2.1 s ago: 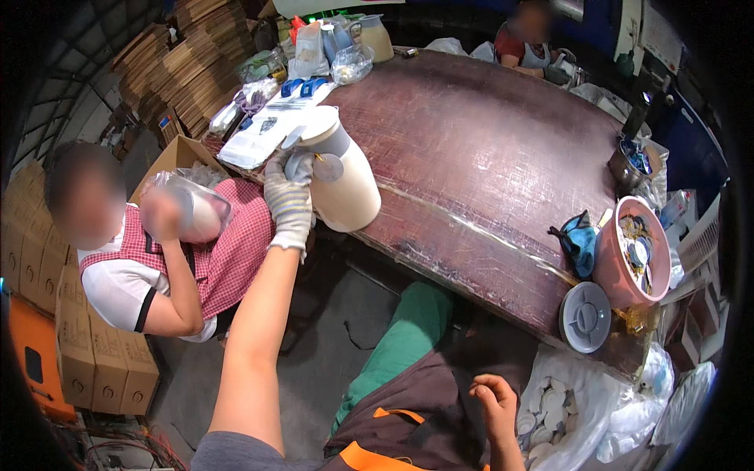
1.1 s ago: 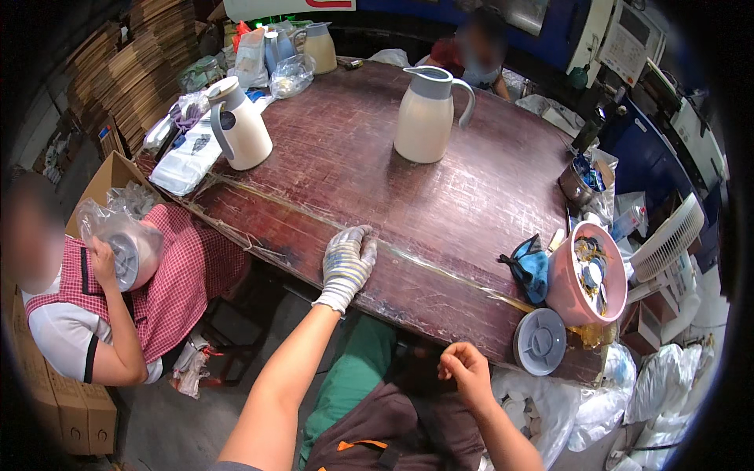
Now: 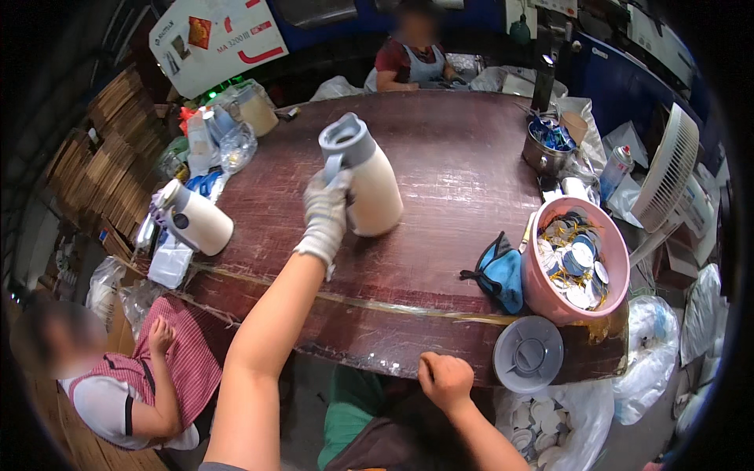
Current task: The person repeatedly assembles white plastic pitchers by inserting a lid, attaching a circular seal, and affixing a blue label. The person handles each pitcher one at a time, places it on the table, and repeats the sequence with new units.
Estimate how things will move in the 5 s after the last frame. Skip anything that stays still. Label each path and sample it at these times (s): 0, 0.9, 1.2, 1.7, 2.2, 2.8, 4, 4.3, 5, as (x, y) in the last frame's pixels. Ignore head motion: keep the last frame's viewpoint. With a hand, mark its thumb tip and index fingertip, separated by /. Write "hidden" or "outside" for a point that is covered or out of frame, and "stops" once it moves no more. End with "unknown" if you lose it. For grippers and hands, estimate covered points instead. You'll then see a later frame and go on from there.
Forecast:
white pitcher with grey handle: (366, 183) outside outside (383, 456) (355, 466) (352, 467) outside outside (397, 441)
white pitcher lid with grey lever: hidden (517, 459) (530, 453) (451, 449) outside (426, 462) outside (424, 447) (410, 390)
left hand: (349, 170)/(342, 167) (390, 442)/(387, 425) (391, 446)/(390, 430) (404, 469)/(404, 448) (393, 437)/(401, 414) (380, 453)/(393, 430) (392, 438)/(400, 427) outside (408, 465)/(417, 457)
right hand: (423, 360)/(426, 358) (507, 462)/(525, 459) (522, 460)/(549, 442) (439, 470)/(458, 431) outside/(393, 464) outside/(411, 439) outside (423, 460)/(420, 422) (576, 254)/(585, 226)

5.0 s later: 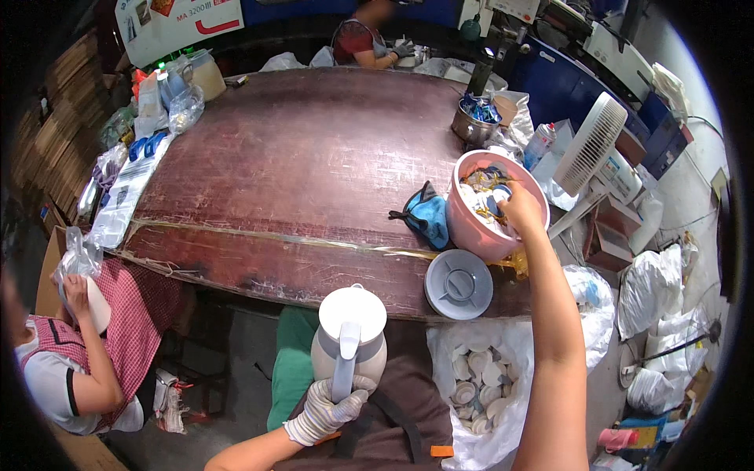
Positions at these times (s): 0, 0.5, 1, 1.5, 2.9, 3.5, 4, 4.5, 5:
white pitcher with grey handle: (350, 347) (350, 339) (349, 346) (356, 346) (349, 359) (334, 370) (205, 260) (202, 234) (201, 233)
white pitcher lid with grey lever: (352, 313) (357, 302) (345, 299) (353, 296) (340, 300) (329, 313) (164, 209) (165, 190) (168, 189)
round hang tag with gold string: hidden (505, 199) (519, 202) (424, 317) (396, 319) (370, 382) (157, 265) hidden hidden
left hand: (362, 396)/(369, 388) (364, 378)/(371, 369) (358, 373)/(366, 360) (326, 358)/(340, 354) (322, 356)/(319, 346) (295, 355)/(295, 338) (167, 278)/(157, 266) (191, 274)/(181, 250) (166, 237)/(156, 227)
right hand: (500, 205)/(509, 183) (502, 208)/(504, 182) (520, 192)/(521, 184) (444, 305)/(444, 302) (406, 318)/(404, 313) (380, 379)/(378, 380) (377, 372)/(374, 372) (379, 377)/(377, 375) (377, 379)/(374, 376)

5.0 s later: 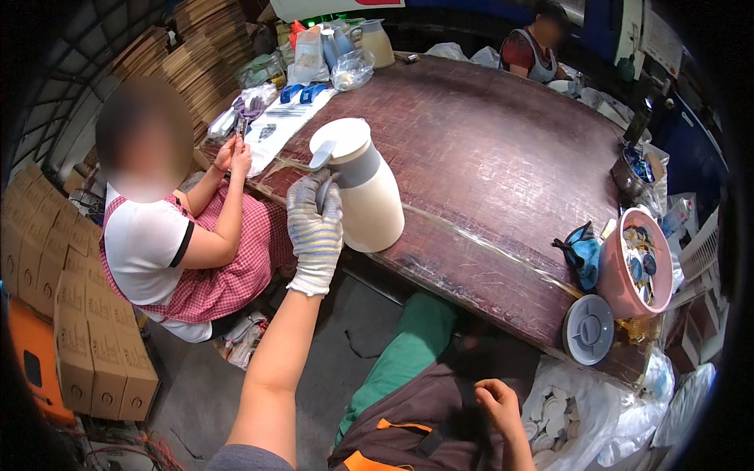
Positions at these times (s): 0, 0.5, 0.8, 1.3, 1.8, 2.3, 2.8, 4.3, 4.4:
white pitcher with grey handle: (363, 194) (325, 125) stops
white pitcher lid with grey lever: (341, 139) (304, 83) stops
left hand: (333, 188)/(325, 174) (341, 168)/(308, 153) (445, 236)/(437, 218) (456, 241)/(449, 224) (456, 241)/(449, 224) unknown
right hand: (479, 392)/(477, 388) (486, 392)/(485, 389) (498, 384)/(494, 388) (511, 370)/(502, 383) (514, 368)/(503, 382) (514, 368)/(503, 382) (512, 372)/(501, 384) (506, 368)/(488, 380) (506, 368)/(489, 381)

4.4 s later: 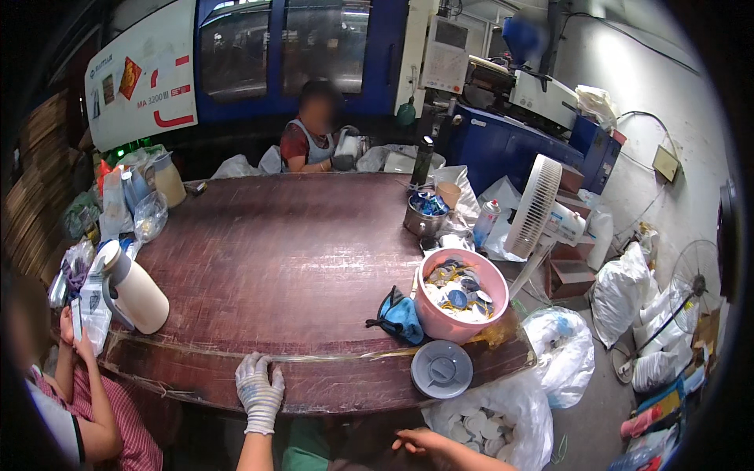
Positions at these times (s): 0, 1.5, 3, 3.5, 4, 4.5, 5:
white pitcher with grey handle: (348, 148) (313, 239) (412, 446) (411, 457) outside outside (385, 464)
white pitcher lid with grey lever: hidden hidden hidden (449, 434) (418, 461) outside (412, 433)
left hand: (278, 372)/(268, 361) (281, 371)/(278, 365) (368, 450)/(361, 443) (391, 470)/(389, 457) outside/(374, 465) (401, 438)/(402, 432) (387, 470)/(382, 452)
right hand: (398, 431)/(393, 447) (303, 230)/(308, 195) (445, 433)/(455, 424) (450, 458)/(452, 427) outside/(391, 461) outside (408, 456)/(397, 421)

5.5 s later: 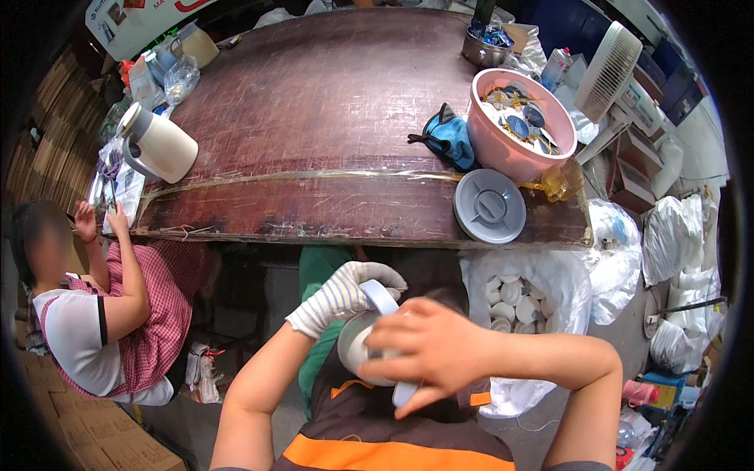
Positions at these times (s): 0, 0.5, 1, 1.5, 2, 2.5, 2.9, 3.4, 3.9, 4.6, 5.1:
white pitcher with grey handle: (365, 339) (404, 304) (378, 273) (379, 271) (382, 277) (384, 277) (380, 277) (365, 312) (366, 301) (381, 316) (378, 318)
white pitcher lid with grey lever: (395, 351) (429, 266) (377, 236) (381, 229) (391, 228) (394, 228) (400, 228) (351, 238) (359, 232) (387, 236) (381, 240)
round hang tag with gold string: hidden hidden (541, 98) (423, 305) (360, 289) (383, 301) (392, 294) (334, 275) (378, 271) hidden hidden
blue cloth with black trim: (449, 139) (449, 139) (449, 139) (449, 139) (449, 139) (449, 139) (449, 139) (449, 139) (441, 137) (367, 266) (363, 272)
left hand: (391, 305)/(399, 291) (401, 363)/(412, 356) (409, 330)/(417, 316) (379, 305)/(395, 301) (352, 289)/(357, 288) (360, 313)/(363, 302) (401, 321)/(396, 292) (347, 308)/(352, 300) (365, 311)/(364, 301) (377, 313)/(373, 306) (377, 308)/(369, 296)
right hand: (403, 406)/(370, 360) (438, 269)/(423, 224) (546, 103)/(545, 88) (436, 291)/(437, 284) (430, 299)/(422, 293) (412, 317)/(403, 283) (396, 295)/(394, 269) (431, 251)/(433, 248) (447, 154)/(452, 150) (372, 296)/(372, 281) (370, 292)/(367, 281)

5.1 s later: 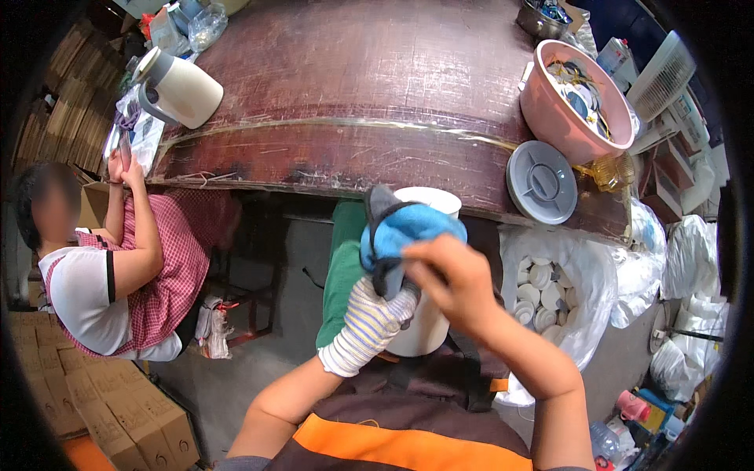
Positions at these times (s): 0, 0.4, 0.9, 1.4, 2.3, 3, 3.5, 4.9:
white pitcher with grey handle: (415, 288) (417, 283) (396, 257) (398, 292) (390, 287) (400, 288) stops
white pitcher lid with grey lever: (428, 200) (424, 196) (355, 148) (361, 200) (371, 205) (381, 208) stops
round hang tag with gold string: hidden hidden (355, 203) (376, 235) (378, 236) (390, 242) stops
blue cloth with black trim: (408, 235) (405, 237) (508, 246) (449, 333) (433, 338) (440, 344) (439, 341) (449, 338)
left hand: (414, 277)/(406, 262) (404, 275)/(397, 267) (333, 218)/(333, 223) (352, 229)/(366, 238) (347, 227)/(366, 234) (368, 233)/(383, 237) stops
right hand: (412, 259)/(410, 246) (400, 264)/(399, 250) (510, 267)/(507, 260) (443, 341)/(441, 334) (417, 355)/(434, 298) (426, 357)/(434, 297) (423, 357)/(432, 297) (436, 348)/(435, 298)

